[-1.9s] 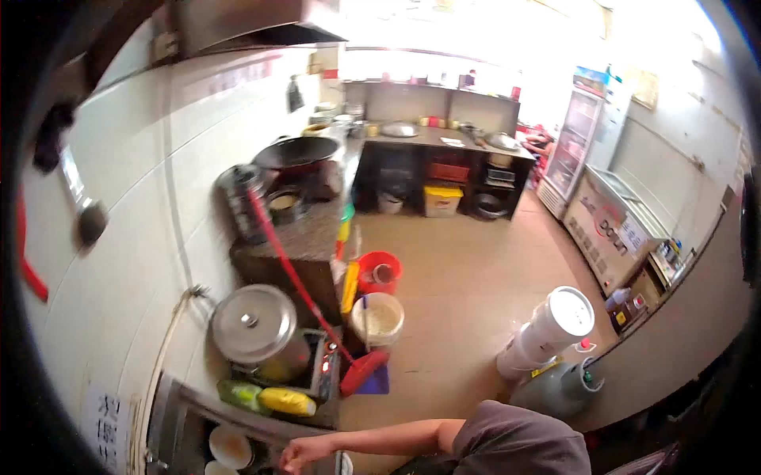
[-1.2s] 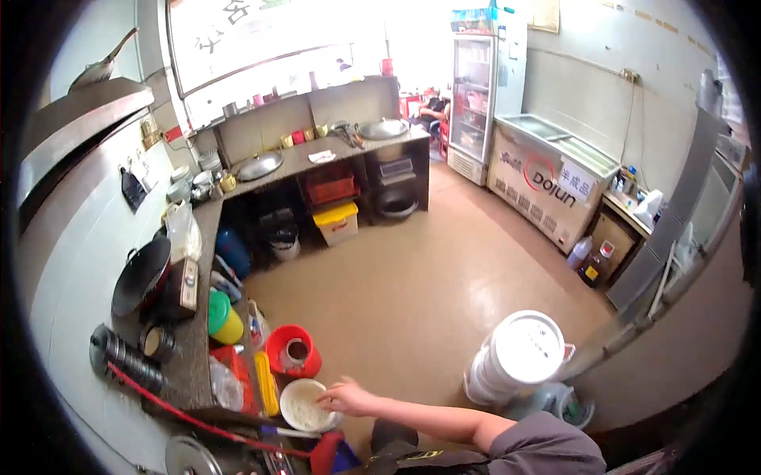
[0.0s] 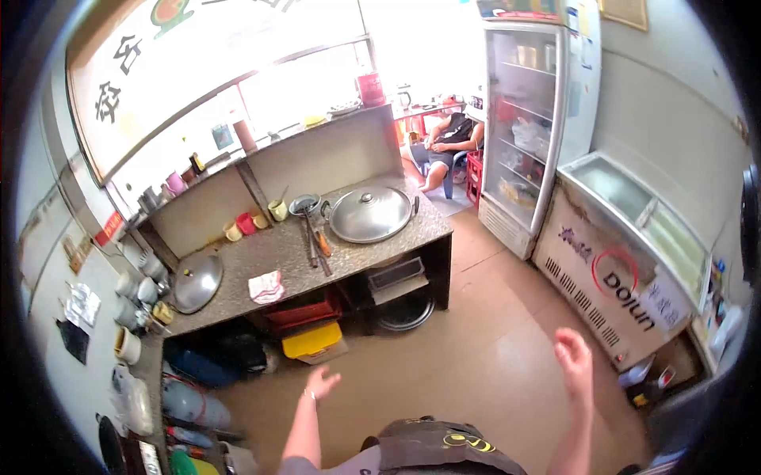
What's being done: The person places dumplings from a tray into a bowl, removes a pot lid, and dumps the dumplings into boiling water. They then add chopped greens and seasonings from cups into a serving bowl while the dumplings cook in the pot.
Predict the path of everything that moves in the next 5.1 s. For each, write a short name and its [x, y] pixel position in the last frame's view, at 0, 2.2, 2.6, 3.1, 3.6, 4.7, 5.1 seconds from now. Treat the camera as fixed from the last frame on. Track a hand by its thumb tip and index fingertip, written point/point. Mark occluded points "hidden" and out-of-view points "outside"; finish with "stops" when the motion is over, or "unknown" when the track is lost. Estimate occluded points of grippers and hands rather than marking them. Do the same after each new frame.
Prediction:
yellow-green plastic bowl: [314, 121] [296, 106] [291, 109] [288, 112] [285, 113] [253, 151] [244, 159]
left hand: [340, 377]/[327, 369] [349, 92]/[342, 93] [393, 96]/[394, 98] [367, 83]/[368, 84] [301, 104]/[297, 106] [252, 151]/[253, 155] [242, 159]/[242, 163]
right hand: [555, 351]/[559, 337] [426, 142]/[426, 143] [389, 136]/[388, 137] [340, 136]/[339, 141] [314, 134]/[314, 137] [252, 151]/[252, 156] [249, 161]/[249, 163]

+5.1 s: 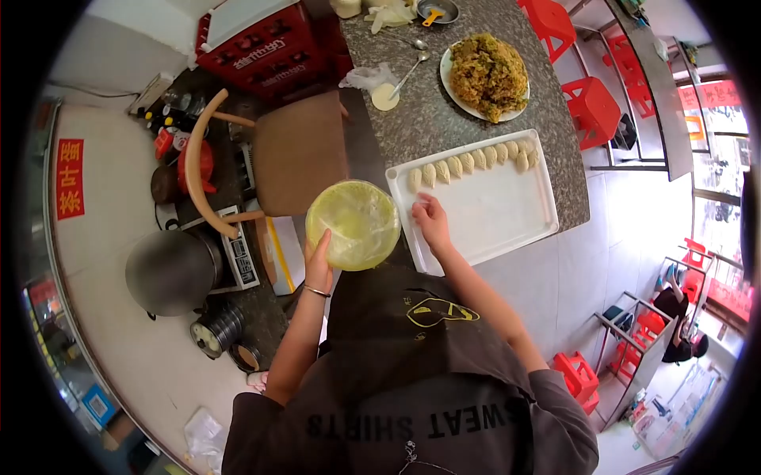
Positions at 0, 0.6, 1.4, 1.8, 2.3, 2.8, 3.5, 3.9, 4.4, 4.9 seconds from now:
yellow-green plastic bowl: [353, 224] [339, 192] [342, 198] [349, 196] [357, 194] [364, 192] [386, 183] [398, 182] [405, 182] [410, 183]
pleated raw dumpling: [415, 179] [413, 176] [356, 197] [363, 197] [371, 195] [379, 193] [401, 186] [412, 187] [417, 187] [422, 187]
pleated raw dumpling: [429, 175] [429, 175] [425, 173] [379, 191] [371, 186] [362, 180] [382, 171] [394, 171] [401, 171] [404, 173]
pleated raw dumpling: [442, 171] [442, 171] [442, 171] [442, 171] [440, 170] [369, 189] [390, 181] [401, 180] [408, 180] [412, 181]
pleated raw dumpling: [454, 166] [454, 166] [454, 166] [454, 166] [454, 166] [454, 166] [453, 168] [414, 169] [421, 169] [410, 161]
pleated raw dumpling: [467, 163] [467, 163] [467, 163] [467, 163] [467, 163] [467, 163] [467, 163] [467, 163] [435, 170] [425, 169]
left hand: [327, 232]/[327, 220] [314, 193]/[313, 182] [315, 198]/[315, 185] [321, 195]/[321, 182] unknown
right hand: [415, 207]/[423, 194] [402, 175]/[415, 181] [411, 175]/[429, 180] [407, 188]/[418, 182] [430, 169]/[445, 175] [447, 178]/[465, 175] [447, 173]/[460, 173] [461, 169]/[481, 164] [461, 172]/[476, 161] [472, 165]/[486, 161]

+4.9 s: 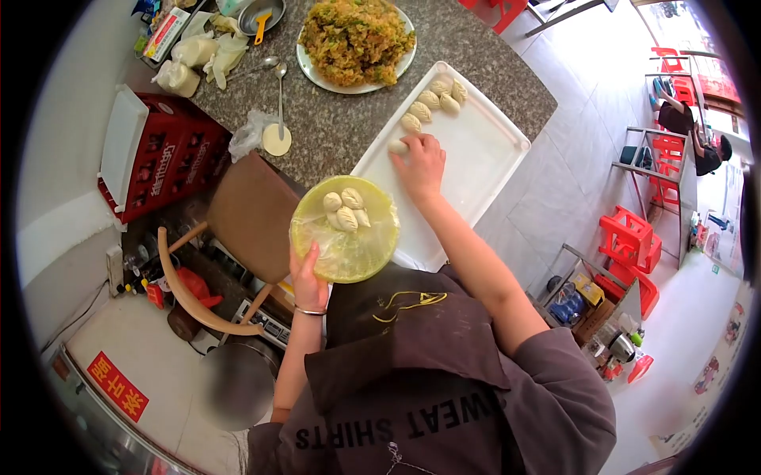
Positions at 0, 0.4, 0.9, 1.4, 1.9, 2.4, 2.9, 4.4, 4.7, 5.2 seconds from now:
yellow-green plastic bowl: [345, 229] [352, 223] [360, 218] [365, 216] [373, 210] [378, 208] [383, 206] hidden [376, 214] [375, 213]
pleated raw dumpling: [361, 217] [371, 210] [378, 207] [385, 207] [391, 201] [396, 199] [402, 198] hidden [396, 205] [395, 202]
pleated raw dumpling: [347, 220] [357, 211] [363, 207] [371, 206] [377, 202] [383, 202] [389, 201] hidden [383, 210] [381, 207]
pleated raw dumpling: [333, 202] [344, 193] [352, 190] [359, 187] hidden hidden hidden hidden hidden hidden
pleated raw dumpling: [352, 198] [361, 191] [369, 188] [375, 187] hidden hidden hidden hidden hidden hidden
pleated raw dumpling: [397, 147] [339, 211] [331, 209] [334, 207] [340, 202] [345, 199] [350, 196] hidden [343, 204] [344, 203]
pleated raw dumpling: [410, 122] [410, 122] [410, 127] [352, 205] [358, 199] [363, 197] [368, 195] hidden [362, 204] [361, 202]
pleated raw dumpling: [420, 112] [420, 112] [420, 112] [418, 114] [371, 180] [379, 183] [386, 187] hidden [378, 195] [379, 193]
pleated raw dumpling: [429, 100] [429, 100] [429, 100] [429, 100] [429, 100] [424, 108] [369, 217] hidden [368, 225] [370, 223]
pleated raw dumpling: [440, 88] [440, 88] [440, 88] [440, 88] [440, 88] [440, 88] [440, 88] [440, 88] [441, 90] [436, 104]
pleated raw dumpling: [449, 103] [449, 103] [449, 103] [449, 103] [449, 103] [449, 103] [451, 105] [457, 130] stops
left hand: [316, 245]/[308, 225] [324, 237]/[317, 216] [330, 232]/[324, 212] [337, 229]/[330, 209] [343, 223]/[337, 204] unknown
right hand: [396, 155]/[407, 141] [408, 140]/[427, 125] [404, 139]/[419, 129] [413, 125]/[431, 112] [425, 147]/[434, 122] [427, 117]/[436, 104] [446, 120]/[462, 108] [487, 115]/[481, 119] [446, 98]/[452, 78] [439, 110]/[450, 99]

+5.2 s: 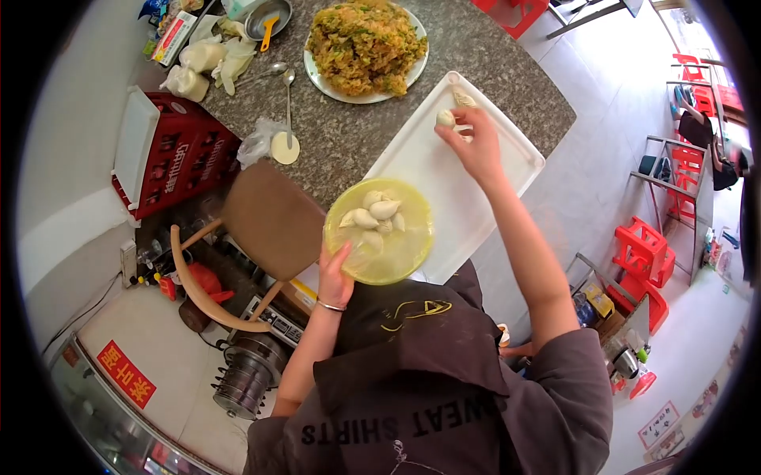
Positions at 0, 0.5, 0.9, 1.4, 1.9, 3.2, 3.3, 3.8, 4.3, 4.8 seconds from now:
yellow-green plastic bowl: [378, 232] [382, 235] [389, 248] [369, 284] [400, 339] [425, 343] [425, 337] [427, 356] [439, 370] [438, 377]
pleated raw dumpling: [398, 221] [402, 226] [412, 240] hidden hidden hidden hidden hidden hidden hidden
pleated raw dumpling: [384, 226] [387, 230] [396, 242] hidden hidden hidden hidden hidden hidden hidden
pleated raw dumpling: [348, 218] [351, 221] [358, 235] hidden hidden hidden hidden hidden hidden hidden
pleated raw dumpling: [365, 218] [367, 222] [374, 235] hidden hidden hidden hidden hidden hidden hidden
pleated raw dumpling: [384, 209] [387, 212] [395, 225] [361, 263] [381, 330] [405, 336] [406, 331] [408, 354] [422, 372] [420, 378]
pleated raw dumpling: [373, 240] [376, 245] [382, 259] hidden hidden hidden hidden hidden hidden hidden
pleated raw dumpling: [446, 119] [447, 198] [407, 256] [385, 280] [412, 322] [436, 323] [438, 318] [437, 336] [446, 351] [445, 356]
pleated raw dumpling: [466, 147] [466, 147] [466, 147] [465, 149] [438, 183] [365, 230] stops
pleated raw dumpling: [464, 99] [464, 99] [464, 99] [464, 99] [464, 99] [463, 111] [459, 105] [395, 231] [373, 236] [368, 241]
left hand: [349, 245]/[344, 222] [349, 250]/[345, 226] [356, 263]/[354, 236] [348, 313]/[348, 292] [395, 371]/[387, 352] [424, 375]/[416, 359] [426, 370]/[417, 355] [435, 383]/[422, 371] [452, 391]/[440, 381] [448, 397]/[436, 388]
right hand: [446, 128]/[458, 117] [440, 211]/[452, 192] [436, 267]/[443, 245] [463, 162]/[477, 142] [447, 196]/[441, 180] [468, 133]/[471, 110] [465, 130]/[470, 109] [405, 229]/[392, 235] [386, 234]/[368, 232] [372, 256]/[362, 237]

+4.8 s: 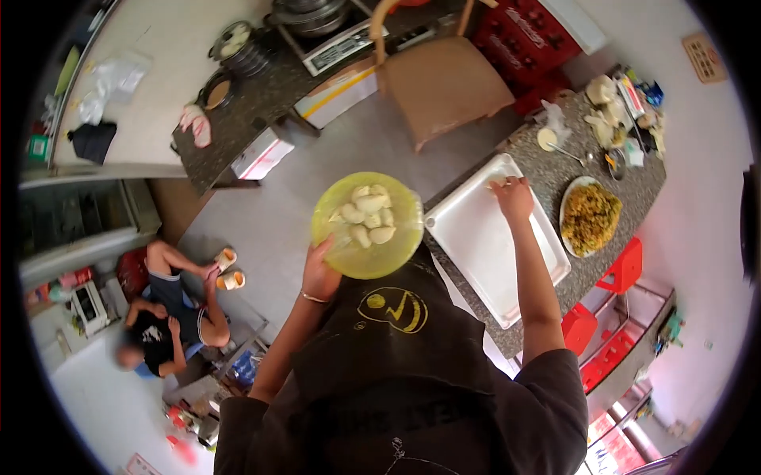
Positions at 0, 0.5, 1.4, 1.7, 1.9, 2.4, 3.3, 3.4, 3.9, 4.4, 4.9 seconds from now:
yellow-green plastic bowl: [367, 226] [340, 230] [145, 257] [114, 256] [104, 251] [90, 240] [90, 250] [90, 248] [90, 240] [99, 220] [158, 180]
pleated raw dumpling: [370, 203] [342, 208] [143, 247] [111, 248] [101, 245] hidden hidden hidden hidden hidden hidden
pleated raw dumpling: [382, 235] [354, 238] [150, 257] [115, 253] [104, 249] [91, 240] [93, 258] [93, 257] [93, 250] [100, 233] [157, 203]
pleated raw dumpling: hidden hidden hidden hidden hidden [98, 218] [96, 230] [94, 226] [90, 222] [101, 205] [164, 171]
left hand: [328, 237]/[338, 221] [307, 246]/[310, 227] [142, 279]/[144, 267] [113, 274]/[117, 269] [104, 268]/[108, 265] [90, 255]/[93, 246] [91, 263]/[94, 256] [91, 261]/[94, 254] [89, 252]/[92, 242] [95, 232]/[99, 219] [141, 192]/[152, 181]
right hand: [494, 185]/[507, 182] [503, 189]/[512, 190] [149, 238]/[146, 222] [108, 243]/[102, 241] [97, 244]/[93, 240] [88, 230]/[85, 222] [87, 243]/[85, 234] [84, 240]/[84, 231] [79, 238]/[77, 226] [84, 220]/[84, 207] [129, 183]/[131, 163]

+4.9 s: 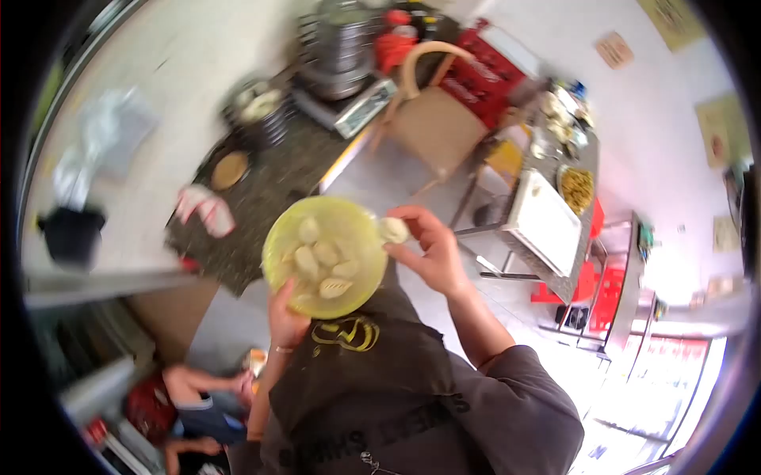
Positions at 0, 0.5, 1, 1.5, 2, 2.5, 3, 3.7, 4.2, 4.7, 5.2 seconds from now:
yellow-green plastic bowl: [325, 256] [471, 177] [498, 174] [501, 171] [491, 157] [492, 146] [509, 145] [506, 148] [481, 176] [502, 155] [502, 150]
pleated raw dumpling: [335, 287] [476, 199] [503, 191] [506, 189] [493, 173] [495, 158] [514, 154] [512, 160] [486, 193] [506, 168] [507, 161]
pleated raw dumpling: hidden [532, 186] [532, 186] [532, 186] [532, 186] [532, 186] [537, 185] [538, 157] [539, 185] stops
pleated raw dumpling: [394, 229] [545, 213] [541, 194] [544, 192] stops
left hand: [290, 283]/[298, 264] [460, 173]/[458, 171] [495, 163]/[490, 165] [498, 160]/[492, 161] [483, 143]/[479, 146] [485, 131]/[480, 135] [504, 132]/[497, 134] [499, 142]/[492, 140] [471, 169]/[469, 171] [499, 142]/[492, 146] [495, 137]/[491, 141]
right hand: [388, 247]/[390, 216] [551, 204]/[554, 207] [550, 189]/[554, 190] [546, 189]/[549, 190] [542, 188]/[542, 190] [544, 179]/[539, 182] [545, 177]/[545, 179] [553, 150]/[547, 147] [546, 182]/[546, 183] [552, 196]/[556, 195] [553, 187]/[555, 188]

